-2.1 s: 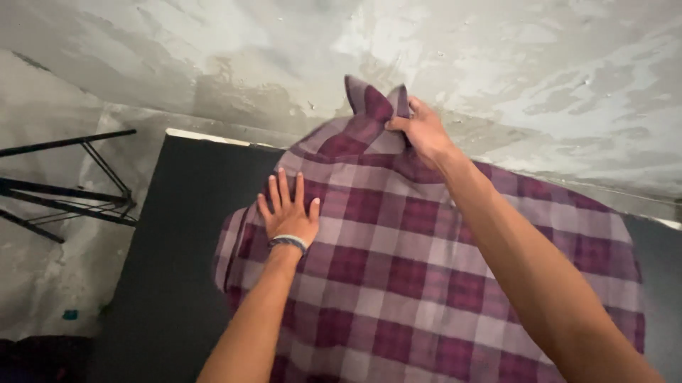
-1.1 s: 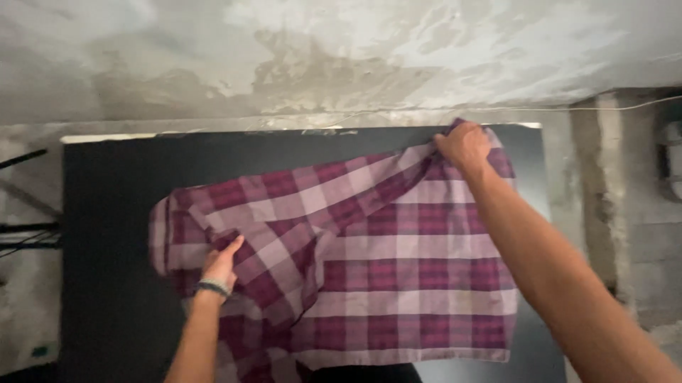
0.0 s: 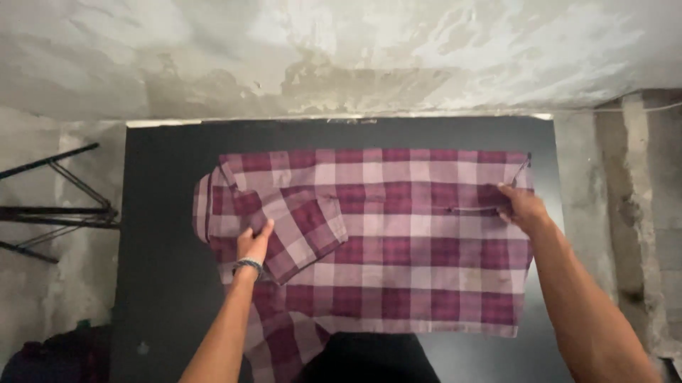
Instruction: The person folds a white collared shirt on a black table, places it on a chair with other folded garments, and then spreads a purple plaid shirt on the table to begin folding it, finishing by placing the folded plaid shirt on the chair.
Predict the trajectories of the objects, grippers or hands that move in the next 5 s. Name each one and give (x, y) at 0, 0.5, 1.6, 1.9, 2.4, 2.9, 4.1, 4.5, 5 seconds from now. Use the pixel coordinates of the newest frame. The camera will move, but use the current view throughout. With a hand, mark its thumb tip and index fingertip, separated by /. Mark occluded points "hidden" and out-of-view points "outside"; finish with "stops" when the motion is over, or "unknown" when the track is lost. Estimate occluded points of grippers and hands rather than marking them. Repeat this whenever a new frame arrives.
purple plaid shirt: (373, 239) (380, 236) (372, 230) (374, 220) (370, 218) (370, 215) (377, 201) (386, 201) (372, 215)
left hand: (269, 218)/(251, 226) (259, 221)/(254, 225) (252, 185)/(244, 196) (239, 169)/(235, 179) (237, 176)/(230, 181) (351, 179)/(341, 148) (309, 185)/(293, 156) (301, 192)/(283, 162) (311, 259)/(305, 230)
right hand: (506, 183)/(502, 191) (527, 183)/(527, 179) (515, 181)/(522, 187) (533, 172)/(538, 181) (521, 196)/(533, 197) (361, 176)/(367, 146) (439, 175)/(456, 150) (493, 190)/(511, 168) (399, 236)/(406, 212)

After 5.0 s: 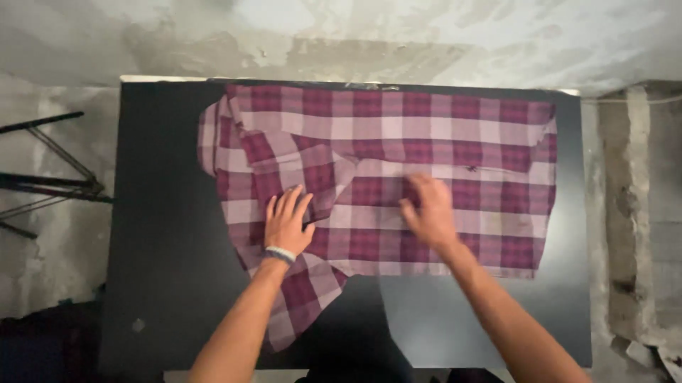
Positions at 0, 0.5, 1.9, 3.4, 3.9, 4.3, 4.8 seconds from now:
purple plaid shirt: (378, 181) (362, 181) (359, 176) (391, 189) (390, 176) (391, 176) (398, 169)
left hand: (313, 224)/(309, 194) (282, 214)/(286, 192) (294, 184)/(291, 169) (289, 266)/(307, 261) (295, 142)/(300, 127) (261, 188)/(237, 186) (276, 194)/(253, 186)
right hand: (406, 203)/(414, 177) (320, 207)/(309, 177) (318, 201)/(314, 168) (550, 257)/(543, 250) (549, 181)/(552, 175) (549, 197)/(565, 208) (576, 220)/(589, 232)

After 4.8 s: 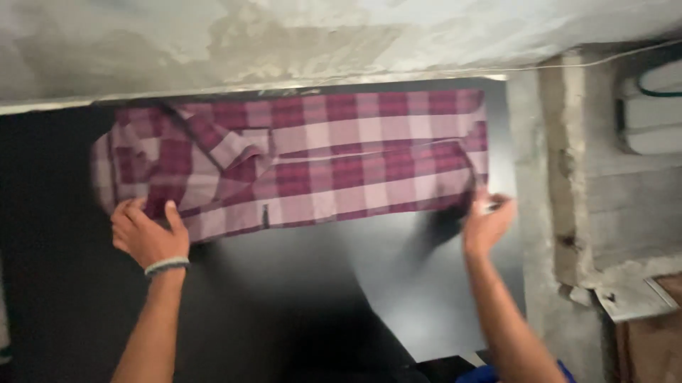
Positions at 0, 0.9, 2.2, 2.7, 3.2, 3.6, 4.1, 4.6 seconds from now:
purple plaid shirt: (304, 160) (302, 163) (290, 190) (300, 191) (311, 179) (308, 173) stops
left hand: (176, 203)/(148, 199) (236, 214)/(193, 200) (192, 197)/(214, 197) (190, 200)/(190, 194) (217, 218)/(209, 201) (213, 216)/(204, 198) (187, 248)/(149, 265) (183, 235)/(188, 244)
right hand: (479, 185)/(494, 195) (507, 199)/(507, 194) (231, 231)/(216, 232) (265, 201)/(278, 199) (284, 220)/(279, 200) (427, 204)/(435, 178) (488, 210)/(486, 208) (455, 205)/(458, 205)

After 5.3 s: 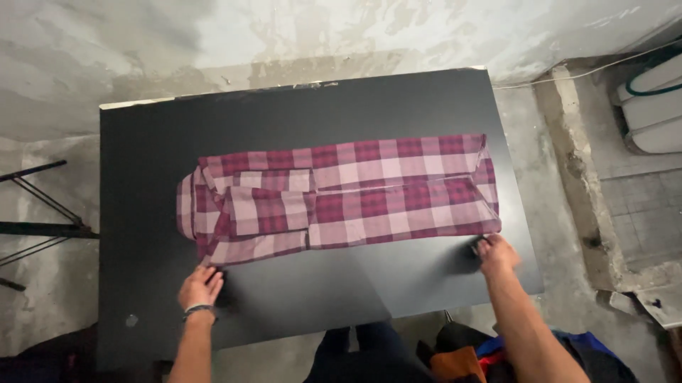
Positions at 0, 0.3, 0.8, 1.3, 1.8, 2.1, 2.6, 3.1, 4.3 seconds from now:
purple plaid shirt: (339, 195) (337, 198) (333, 204) (332, 214) (336, 206) (343, 201) (342, 197) stops
left hand: (202, 267)/(204, 266) (196, 247)/(199, 245) (262, 185)/(260, 172) (273, 172)/(274, 171) (239, 181)/(242, 169) (216, 182)/(218, 178) (216, 209)/(214, 204) (227, 235)/(222, 229) (298, 209)/(269, 192)
right hand: (493, 228)/(491, 230) (483, 214)/(485, 208) (428, 172)/(427, 157) (421, 161)/(422, 153) (457, 150)/(452, 148) (474, 150)/(472, 146) (493, 166)/(494, 164) (486, 201)/(491, 198) (386, 182)/(392, 159)

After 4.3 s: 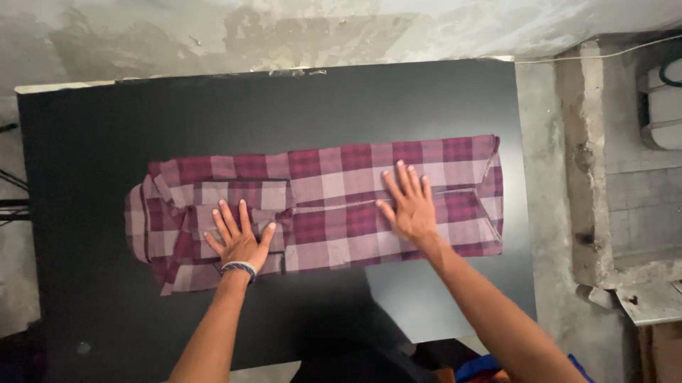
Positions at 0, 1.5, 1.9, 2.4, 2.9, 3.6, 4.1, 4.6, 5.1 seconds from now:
purple plaid shirt: (320, 210) (320, 210) (320, 210) (331, 221) (333, 226) (300, 250) (294, 246) (296, 247) (295, 241)
left hand: (274, 224)/(240, 201) (206, 265)/(182, 252) (282, 227)/(269, 220) (492, 249)/(504, 245) (497, 261)/(481, 239) (391, 287)/(392, 265) (353, 283)/(345, 271) (339, 262)/(333, 258) (417, 258)/(394, 239)
right hand: (379, 200)/(388, 171) (483, 214)/(501, 198) (495, 186)/(498, 173) (480, 165)/(485, 142) (487, 172)/(492, 164) (385, 179)/(382, 182) (340, 201)/(336, 187) (352, 208)/(352, 198) (430, 229)/(384, 224)

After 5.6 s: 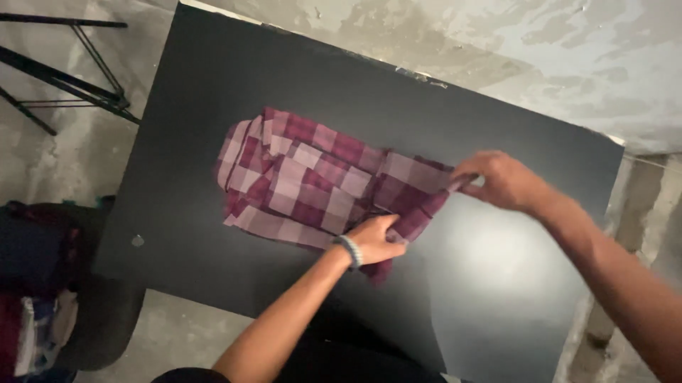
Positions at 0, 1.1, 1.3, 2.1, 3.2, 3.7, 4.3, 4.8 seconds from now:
purple plaid shirt: (330, 191) (292, 191) (290, 197) (298, 206) (153, 246) (86, 284) outside outside
left hand: (405, 246)/(402, 216) (219, 185)/(221, 178) (234, 170)/(231, 166) (247, 175)/(246, 167) (105, 252)/(105, 238) (45, 302)/(50, 289) outside outside
right hand: (459, 191)/(454, 179) (335, 121)/(339, 112) (386, 160)/(386, 161) (326, 215)/(345, 201) (187, 224)/(197, 194) (117, 249)/(126, 221) (9, 285)/(16, 263) outside

